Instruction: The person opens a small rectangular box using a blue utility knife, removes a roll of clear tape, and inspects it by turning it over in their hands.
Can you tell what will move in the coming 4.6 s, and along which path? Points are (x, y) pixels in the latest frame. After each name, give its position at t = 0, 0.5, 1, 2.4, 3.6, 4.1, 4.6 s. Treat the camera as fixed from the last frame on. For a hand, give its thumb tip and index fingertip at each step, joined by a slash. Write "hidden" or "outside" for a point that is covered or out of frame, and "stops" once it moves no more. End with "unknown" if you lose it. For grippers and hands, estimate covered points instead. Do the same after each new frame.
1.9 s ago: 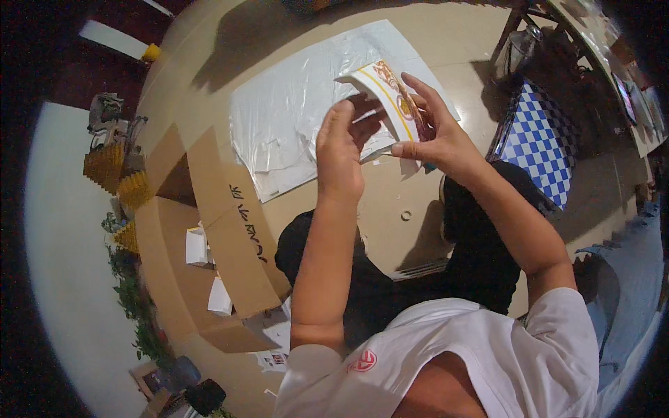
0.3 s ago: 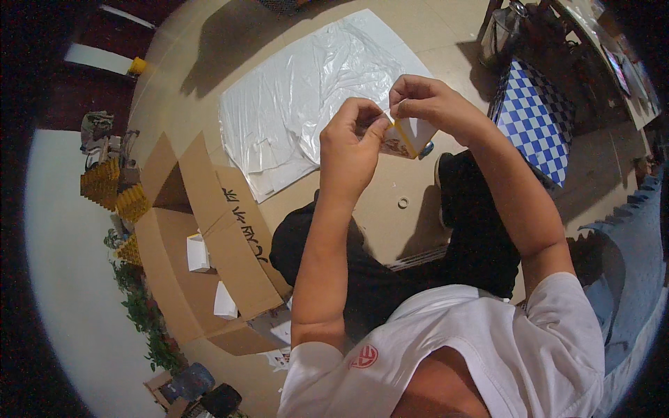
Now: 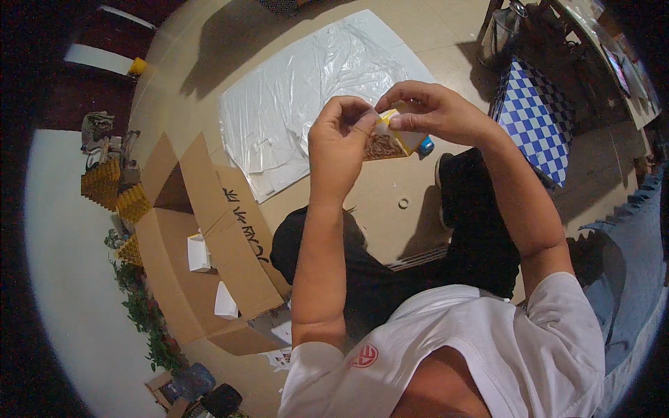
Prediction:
white paper box with yellow and orange pattern: (395, 138) (395, 139) (398, 165) (379, 79) (390, 113) (413, 94) (342, 67)
left hand: (374, 117)/(369, 109) (373, 122)/(370, 121) (374, 116)/(379, 113) (352, 106)/(353, 89) (367, 79)/(370, 93) (415, 116)/(412, 119) (330, 85)/(336, 89)
right hand: (392, 120)/(388, 115) (398, 108)/(399, 111) (400, 82)/(387, 86) (400, 76)/(391, 57) (404, 67)/(365, 87) (421, 51)/(386, 72) (380, 102)/(385, 58)

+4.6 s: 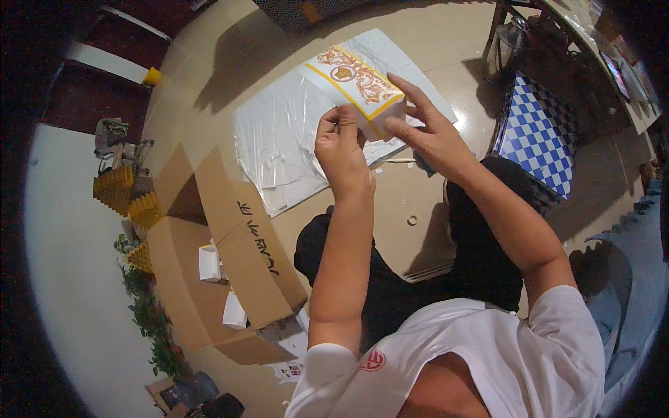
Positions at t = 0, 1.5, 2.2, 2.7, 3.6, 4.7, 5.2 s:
white paper box with yellow and orange pattern: (355, 89) (339, 121) (356, 124) (370, 129) (374, 122) (344, 116) (337, 114)
left hand: (345, 106)/(350, 110) (385, 112)/(375, 105) (382, 122)/(377, 121) (387, 131)/(381, 130) (386, 125)/(380, 125) (393, 122)/(389, 120) (391, 118)/(384, 115)
right hand: (391, 122)/(395, 80) (404, 103)/(389, 93) (456, 87)/(447, 87) (439, 167)/(438, 162) (438, 171)/(439, 172) (410, 127)/(413, 121) (404, 116)/(406, 114)

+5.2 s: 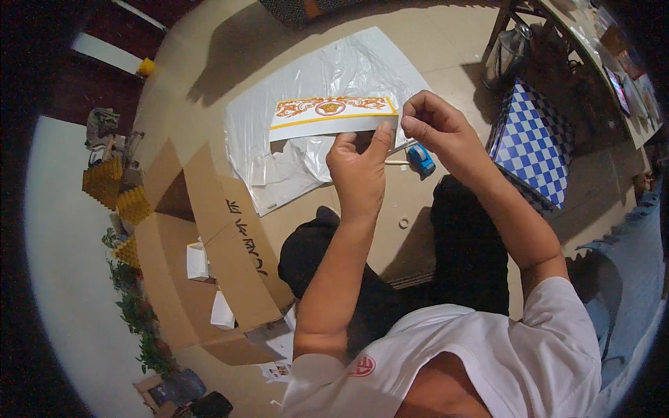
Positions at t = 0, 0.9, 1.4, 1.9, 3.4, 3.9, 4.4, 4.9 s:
white paper box with yellow and orange pattern: (332, 116) (339, 118) (340, 123) (337, 125) (319, 137) (321, 145) (330, 126) (392, 106)
left hand: (390, 123)/(382, 119) (394, 125)/(386, 119) (385, 121)/(375, 114) (391, 119)/(382, 112) (391, 127)/(382, 116) (401, 126)/(387, 116) (357, 113)/(360, 111) (410, 162)/(417, 149)
right hand: (404, 122)/(406, 120) (404, 127)/(408, 125) (404, 124)/(407, 128) (405, 121)/(408, 124) (410, 117)/(409, 133) (402, 114)/(405, 133) (383, 145)/(391, 161) (430, 99)/(420, 84)

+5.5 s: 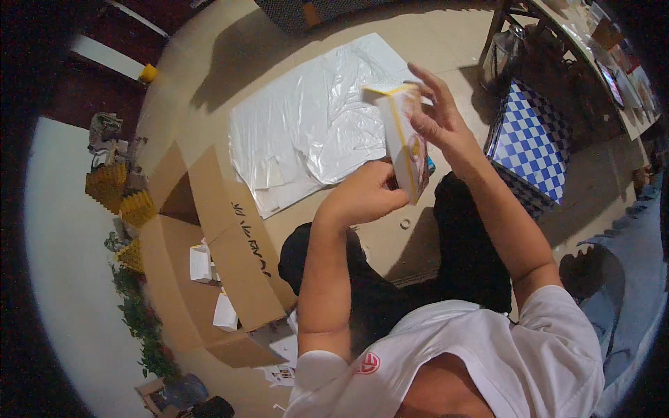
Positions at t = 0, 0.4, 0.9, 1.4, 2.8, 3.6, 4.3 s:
white paper box with yellow and orange pattern: (403, 138) (409, 148) (402, 161) (400, 160) (363, 150) (380, 132) (387, 131)
left hand: (409, 195)/(417, 184) (417, 166)/(417, 149) (394, 117)/(399, 117) (409, 129)/(404, 116) (360, 119)/(356, 114) (385, 119)/(384, 117) (387, 112)/(385, 109)
right hand: (409, 118)/(406, 81) (416, 114)/(405, 95) (412, 119)/(394, 107) (411, 115)/(394, 103) (390, 138)/(386, 102) (393, 109)/(382, 94) (399, 106)/(384, 98)

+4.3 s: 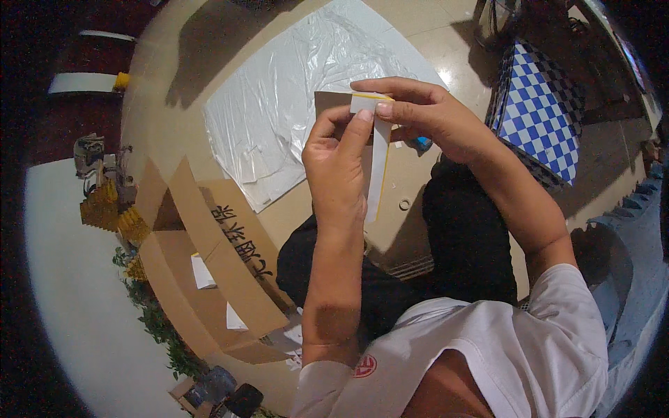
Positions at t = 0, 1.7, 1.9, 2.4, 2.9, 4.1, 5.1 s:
white paper box with yellow and orange pattern: (368, 141) (359, 174) (362, 181) (383, 186) (387, 187) hidden (388, 187)
blue tape dispenser: (420, 142) (420, 142) (412, 128) (411, 125) (413, 134) stops
roll of clear tape: hidden hidden hidden hidden hidden (410, 115) (346, 63)
left hand: (365, 114)/(363, 109) (360, 146)/(360, 148) (368, 155)/(367, 156) (395, 167)/(394, 169) (402, 168)/(398, 170) (403, 113)/(405, 109) (343, 68)/(323, 42)
right hand: (380, 107)/(360, 90) (427, 143)/(431, 140) (418, 137)/(425, 129) (419, 139)/(420, 128) (423, 134)/(409, 124) (414, 127)/(411, 102) (368, 65)/(354, 51)

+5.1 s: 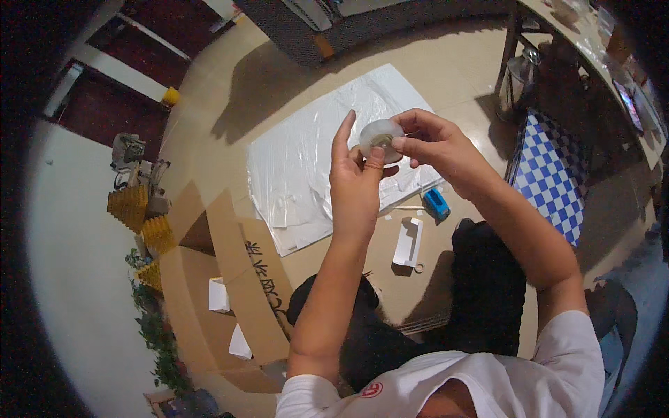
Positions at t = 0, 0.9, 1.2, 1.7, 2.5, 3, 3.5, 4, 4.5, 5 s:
roll of clear tape: (383, 141) (366, 181) (376, 178) (369, 182) (374, 174) (382, 186) (381, 187) (385, 192) (384, 180) (387, 189)
left hand: (380, 145)/(367, 122) (346, 172)/(360, 160) (364, 170)/(374, 161) (342, 170)/(363, 169) (372, 177)/(364, 155) (390, 195)/(386, 178) (397, 192)/(387, 174) (398, 195)/(390, 174) (395, 183)/(392, 169) (395, 200)/(378, 156)
right hand: (398, 145)/(389, 132) (383, 175)/(376, 173) (392, 171)/(388, 169) (389, 180)/(381, 173) (392, 171)/(389, 166) (392, 178)/(395, 174) (398, 178)/(397, 176) (400, 191)/(399, 180) (404, 173)/(400, 173) (402, 184)/(402, 183)

